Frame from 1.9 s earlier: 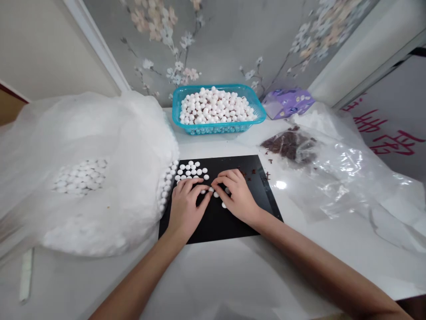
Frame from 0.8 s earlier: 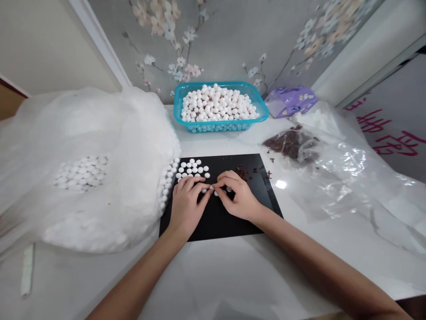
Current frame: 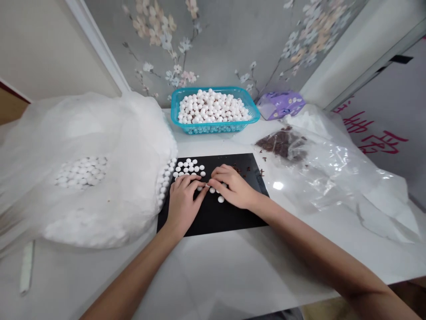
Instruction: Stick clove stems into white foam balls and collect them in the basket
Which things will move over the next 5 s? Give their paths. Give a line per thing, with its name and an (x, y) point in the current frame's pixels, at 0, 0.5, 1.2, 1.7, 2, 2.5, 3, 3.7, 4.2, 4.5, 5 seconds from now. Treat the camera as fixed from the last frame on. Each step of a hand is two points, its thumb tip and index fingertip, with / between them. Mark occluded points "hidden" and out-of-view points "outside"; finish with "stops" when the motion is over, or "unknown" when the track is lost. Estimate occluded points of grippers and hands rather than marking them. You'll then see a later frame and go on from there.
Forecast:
white foam ball: (202, 167) (201, 168) (200, 163) (209, 186) (212, 190) (227, 211) (222, 202) (220, 199) stops
brown clove stem: hidden hidden hidden hidden hidden hidden (241, 174) (222, 195) (222, 197) (222, 198) hidden
left hand: (206, 187)/(205, 188) (202, 187)/(203, 186) (202, 187)/(202, 184) (207, 192)/(207, 184) (208, 196)/(211, 189) (226, 215)/(226, 211) (220, 205)/(221, 201) (218, 202)/(216, 201) (217, 202)/(216, 203) (218, 203)/(215, 205) (217, 201)/(218, 199)
right hand: (210, 180)/(212, 190) (202, 169)/(201, 170) (201, 163)/(201, 164) (214, 187)/(214, 186) (220, 187)/(218, 184) (253, 169)/(247, 165) (245, 175)/(242, 177) (228, 195)/(222, 198) (228, 201)/(227, 204) (231, 203)/(231, 206) (237, 187)/(233, 188)

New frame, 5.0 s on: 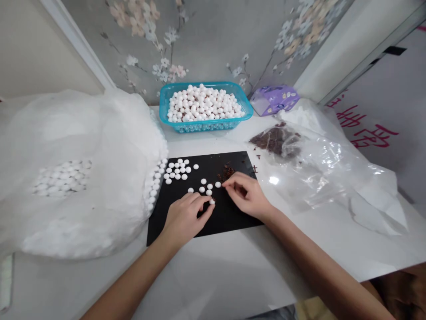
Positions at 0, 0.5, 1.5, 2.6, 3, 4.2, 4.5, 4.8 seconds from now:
white foam ball: (184, 177) (184, 177) (182, 179) (210, 203) (210, 202) (209, 198) (205, 195) (205, 195)
brown clove stem: hidden hidden (227, 180) (211, 201) (210, 202) hidden hidden hidden
left hand: (210, 204)/(211, 202) (196, 194)/(198, 187) (185, 184)/(184, 179) (207, 205)/(207, 202) (207, 207)/(204, 207) (206, 201)/(207, 199) (183, 186)/(183, 174) (177, 185)/(182, 176)
right hand: (230, 189)/(226, 190) (231, 180)/(230, 184) (231, 180)/(230, 183) (218, 205)/(212, 206) (217, 212)/(211, 211) (228, 184)/(222, 181) (227, 183)/(222, 180) (229, 181)/(226, 179)

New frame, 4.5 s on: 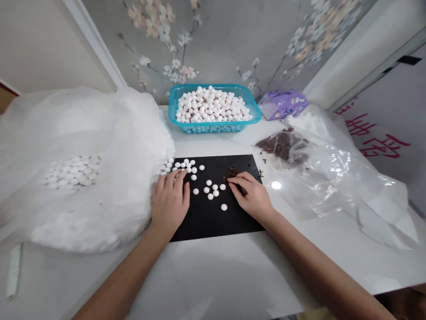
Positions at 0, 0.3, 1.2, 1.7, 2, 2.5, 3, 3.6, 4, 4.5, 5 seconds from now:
white foam ball: hidden (186, 173) (210, 209) (212, 204) stops
brown clove stem: hidden (230, 180) (229, 182) (217, 198) (216, 200) (216, 199) (216, 199) (215, 199) (215, 199) (220, 195) (216, 197)
left hand: (189, 185)/(189, 174) (183, 184)/(188, 175) (217, 210)/(214, 207) (212, 207)/(214, 203) stops
right hand: (232, 184)/(227, 182) (235, 183)/(231, 181) (234, 187)/(229, 186) (225, 201)/(220, 202) (223, 203)/(219, 206) (220, 200)/(218, 200) (222, 199)/(218, 201) (222, 201)/(216, 203) (222, 202)/(216, 204) (226, 199)/(221, 199) (219, 196)/(218, 201)

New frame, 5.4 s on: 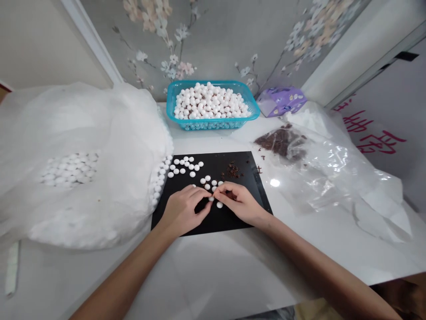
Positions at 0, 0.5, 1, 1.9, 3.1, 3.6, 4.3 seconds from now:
left hand: (208, 200)/(210, 199) (208, 200)/(210, 199) (209, 200)/(211, 200) (210, 199)/(211, 200) (177, 184)/(183, 170) (209, 200)/(211, 196) (207, 202)/(211, 195)
right hand: (215, 194)/(215, 200) (214, 195)/(214, 197) (212, 195)/(215, 197) (215, 198)/(228, 209) (231, 181)/(222, 177) (230, 179)/(228, 180) (230, 179)/(228, 181)

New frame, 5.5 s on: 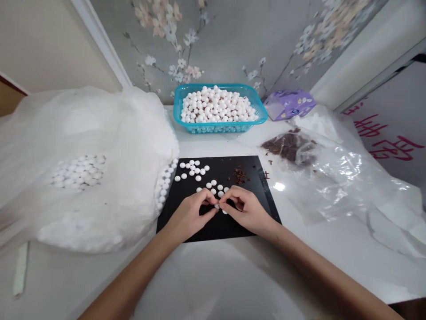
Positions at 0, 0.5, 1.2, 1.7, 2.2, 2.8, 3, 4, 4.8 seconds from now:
white foam ball: (184, 176) (184, 176) (184, 176) (184, 176) (212, 200) (213, 201) stops
brown clove stem: hidden hidden hidden hidden hidden (236, 181) (237, 180) (219, 196) (217, 201)
left hand: (215, 208)/(215, 207) (215, 207)/(213, 208) (215, 206)/(216, 200) (180, 181)/(184, 175) (213, 201)/(211, 202) (213, 202)/(213, 202) (213, 203)/(214, 201) (210, 207)/(215, 194) (214, 208)/(213, 195)
right hand: (221, 204)/(222, 207) (219, 202)/(231, 204) (240, 182)/(239, 179) (242, 182)/(237, 182) (240, 182)/(237, 180) (240, 183)/(239, 184) (241, 183)/(239, 185) (224, 200)/(226, 201) (226, 207)/(222, 214)

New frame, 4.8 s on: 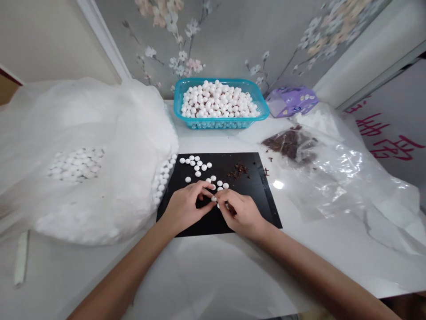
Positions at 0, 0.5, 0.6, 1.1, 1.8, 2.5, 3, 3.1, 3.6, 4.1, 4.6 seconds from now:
right hand: (224, 202)/(220, 209) (224, 202)/(223, 209) (224, 201)/(223, 209) (223, 201)/(224, 208) (222, 202)/(224, 206) (226, 206)/(225, 207) (230, 210)/(225, 208) (230, 210)/(226, 207) (230, 213)/(225, 210) (230, 208)/(226, 206) (229, 208)/(226, 203)

